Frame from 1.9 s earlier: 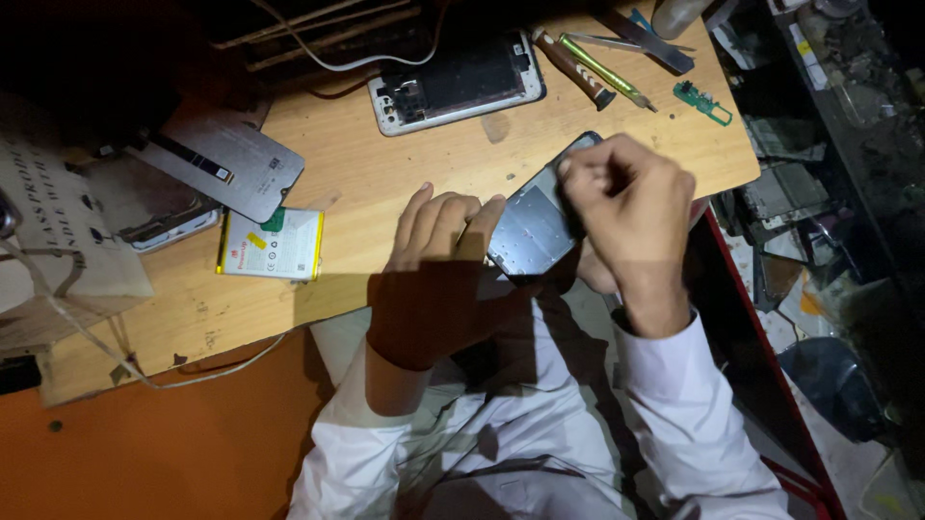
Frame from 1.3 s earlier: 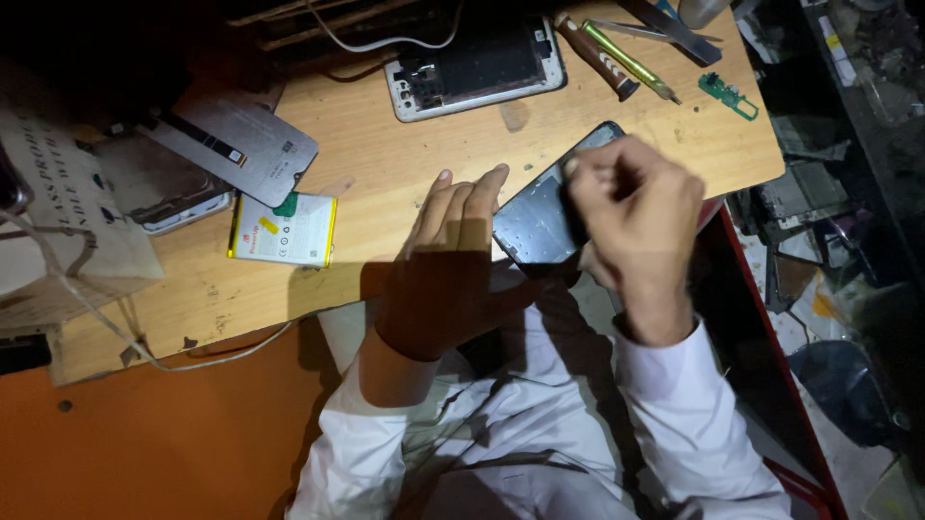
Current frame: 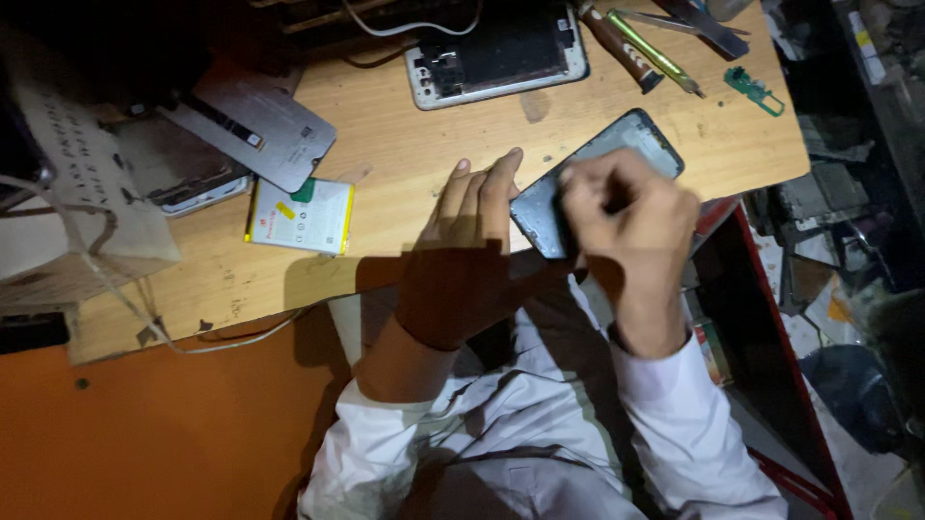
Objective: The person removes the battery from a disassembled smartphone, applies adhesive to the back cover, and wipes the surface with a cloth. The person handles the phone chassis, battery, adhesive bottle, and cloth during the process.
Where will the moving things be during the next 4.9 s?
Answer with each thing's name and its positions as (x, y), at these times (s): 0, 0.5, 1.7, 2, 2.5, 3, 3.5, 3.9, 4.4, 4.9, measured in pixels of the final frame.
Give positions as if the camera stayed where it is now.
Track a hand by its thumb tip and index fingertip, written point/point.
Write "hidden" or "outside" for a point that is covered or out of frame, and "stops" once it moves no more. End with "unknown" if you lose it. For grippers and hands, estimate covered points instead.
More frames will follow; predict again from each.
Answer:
small dark flat scraper: (564, 172) (539, 184) (528, 178) (525, 186) (518, 182) (522, 168) (515, 170) stops
left hand: (579, 263)/(505, 153) (573, 250)/(507, 140) (562, 252)/(499, 182) (556, 258)/(497, 187) (555, 255)/(490, 185) (557, 260)/(492, 173) (550, 255)/(497, 183) stops
right hand: (563, 176)/(569, 172) (553, 182)/(560, 178) (537, 182)/(546, 179) (534, 183)/(543, 179) (527, 188)/(533, 176) (534, 177)/(534, 155) (528, 178)/(528, 156) (530, 175)/(529, 155) (533, 179)/(531, 162) (530, 180)/(529, 164)

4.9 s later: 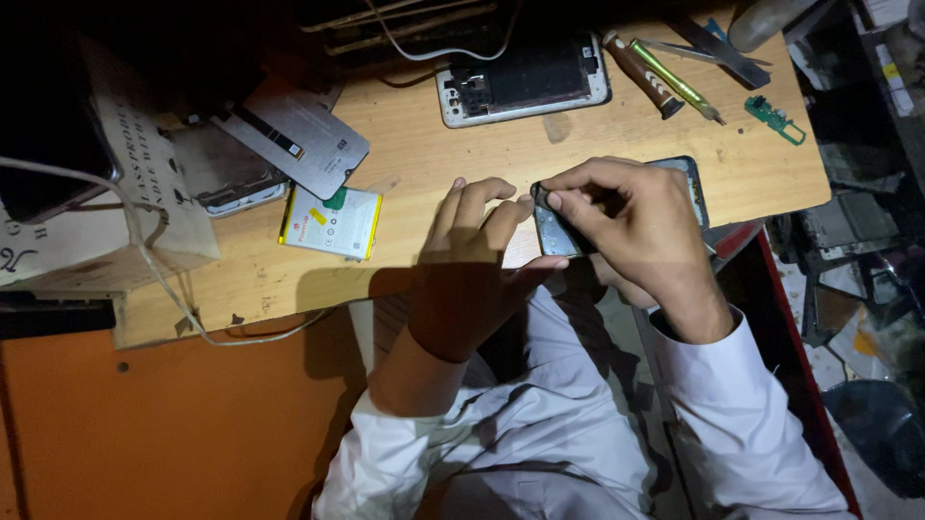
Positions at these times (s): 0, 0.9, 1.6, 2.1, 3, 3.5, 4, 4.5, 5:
small dark flat scraper: (541, 194) (542, 184) (544, 188) (544, 184) (544, 180) (542, 186) (543, 189) (542, 189) (726, 206)
left hand: (572, 265)/(524, 201) (572, 261)/(527, 195) (575, 264)/(532, 203) (573, 262)/(530, 199) (574, 263)/(531, 200) (571, 263)/(530, 201) (571, 260)/(530, 199) (566, 261)/(529, 199) (581, 270)/(537, 173)
right hand: (555, 198)/(555, 184) (556, 186)/(556, 169) (556, 188)/(556, 173) (556, 186)/(557, 168) (556, 182)/(556, 163) (556, 189)/(555, 171) (555, 189)/(554, 170) (554, 193)/(553, 177) (740, 202)/(752, 187)

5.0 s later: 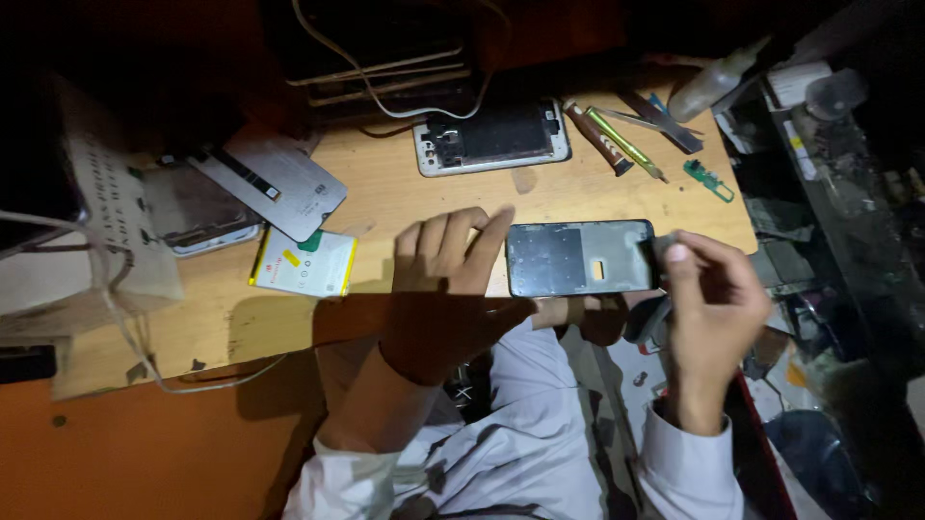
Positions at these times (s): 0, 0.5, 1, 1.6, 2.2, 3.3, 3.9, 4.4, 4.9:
dark grey phone chassis: (582, 259) (570, 244) (571, 243) (570, 244) (569, 241) (569, 243) (565, 242) stops
small dark flat scraper: (665, 247) (628, 193) (618, 180) (606, 186) (572, 209) (574, 204) (569, 204) (538, 223) (528, 226)
left hand: (542, 306)/(500, 217) (565, 321)/(495, 241) (568, 325)/(494, 244) (551, 318)/(503, 243) (547, 318)/(504, 238) (547, 316)/(502, 242) (543, 315)/(495, 240) (542, 320)/(503, 241) (535, 317)/(494, 238)
right hand: (676, 244)/(685, 230) (637, 200)/(650, 180) (626, 185)/(635, 173) (614, 190)/(623, 181) (582, 206)/(591, 198) (583, 205)/(593, 200) (573, 208)/(583, 205) (544, 222)/(553, 218) (531, 229)/(541, 226)

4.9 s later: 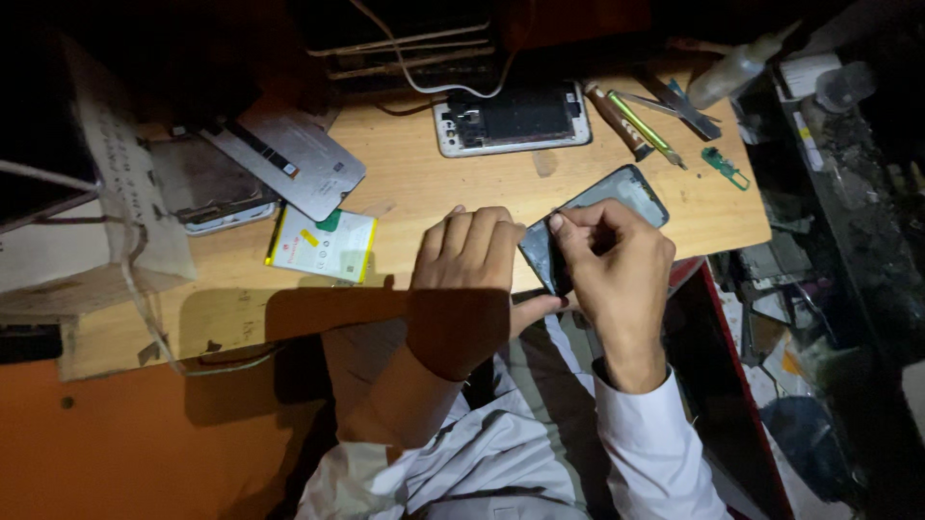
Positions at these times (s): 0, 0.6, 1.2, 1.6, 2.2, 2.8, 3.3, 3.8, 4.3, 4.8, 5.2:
small dark flat scraper: (552, 218) (529, 231) (529, 231) (610, 244) (759, 202) hidden hidden (799, 111) (698, 154) stops
left hand: (556, 311)/(520, 230) (541, 303)/(521, 234) (550, 308)/(509, 232) (551, 308)/(510, 224) (571, 314)/(509, 212) (578, 292)/(524, 207) (566, 278)/(523, 205) (602, 314)/(534, 216) (565, 314)/(522, 213) (558, 304)/(521, 218) (590, 301)/(532, 214)
right hand: (556, 221)/(566, 219) (536, 235)/(546, 236) (543, 234)/(546, 230) (629, 242)/(620, 228) (777, 213)/(783, 195) (813, 37)/outside (806, 46)/(803, 12) (804, 131)/(815, 112) (762, 147)/(769, 130) (772, 27)/outside outside

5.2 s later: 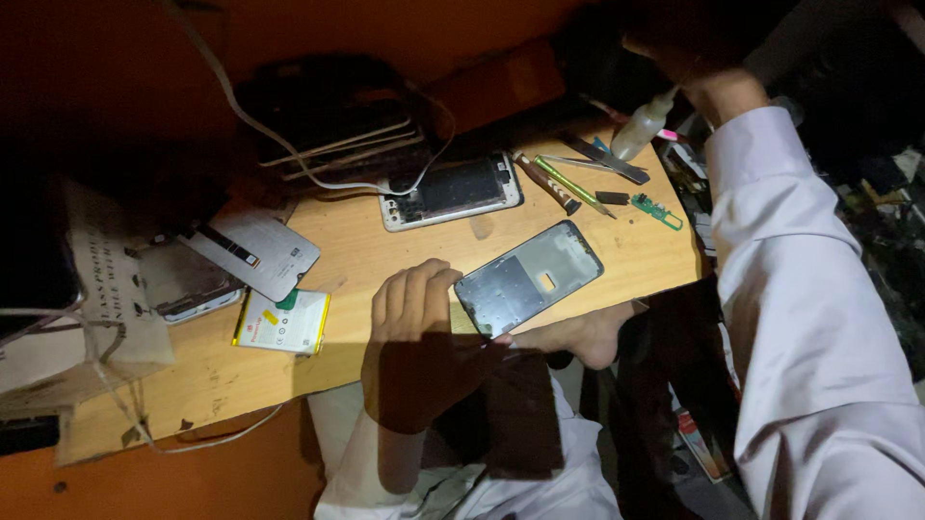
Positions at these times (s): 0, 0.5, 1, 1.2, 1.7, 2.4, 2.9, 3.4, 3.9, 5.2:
dark grey phone chassis: (529, 282) (529, 282) (529, 282) (529, 282) (529, 282) (529, 282) (529, 282) (521, 285) (505, 292) (494, 285)
blue-grey cloth: hidden hidden hidden hidden outside (631, 465) (683, 438) (632, 311) (596, 295) (561, 285)
left hand: (513, 337)/(452, 272) (502, 342)/(454, 275) (497, 337)/(449, 274) (502, 337)/(454, 274) (510, 340)/(451, 263) (577, 448)/(572, 445) (650, 447)/(647, 404) (562, 323)/(558, 311) (550, 329)/(544, 308) (541, 344)/(544, 313)
right hand: (617, 44)/(621, 15) (627, 107)/(639, 75) unknown

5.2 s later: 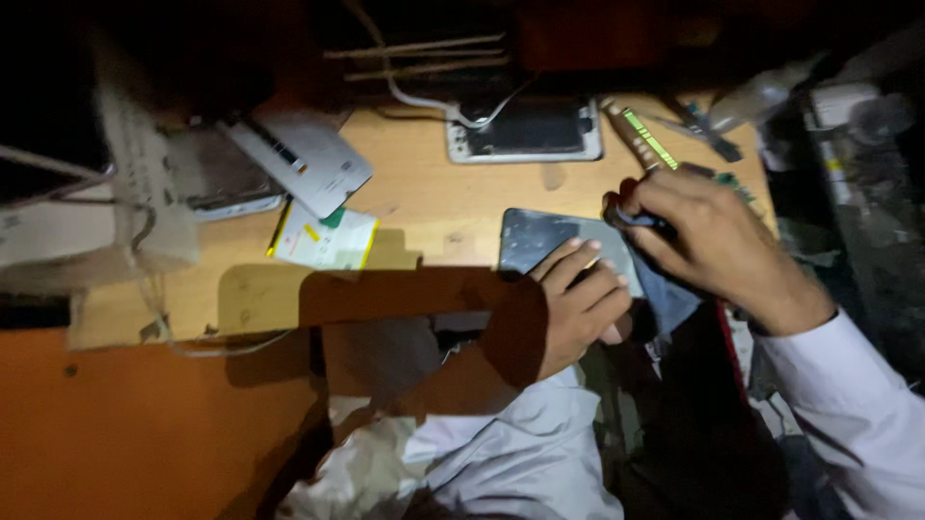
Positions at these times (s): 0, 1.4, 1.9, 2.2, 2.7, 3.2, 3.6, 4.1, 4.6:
blue-grey cloth: (653, 267) (579, 214) (590, 220) (570, 204) (619, 234) (564, 212) (568, 219) (544, 229) (549, 233)
left hand: (608, 325)/(621, 293) (596, 307)/(612, 293) (599, 308)/(618, 292) (591, 318)/(622, 290) (590, 316)/(622, 288) (586, 318)/(616, 291) (588, 314)/(609, 296) (582, 323)/(613, 293) (590, 313)/(612, 294)
right hand: (616, 229)/(615, 206) (525, 209)/(533, 189) (533, 208)/(543, 190) (519, 212)/(518, 191) (573, 217)/(572, 196) (506, 223)/(515, 198) (518, 224)/(508, 202) (539, 236)/(502, 215) (546, 227)/(510, 219)

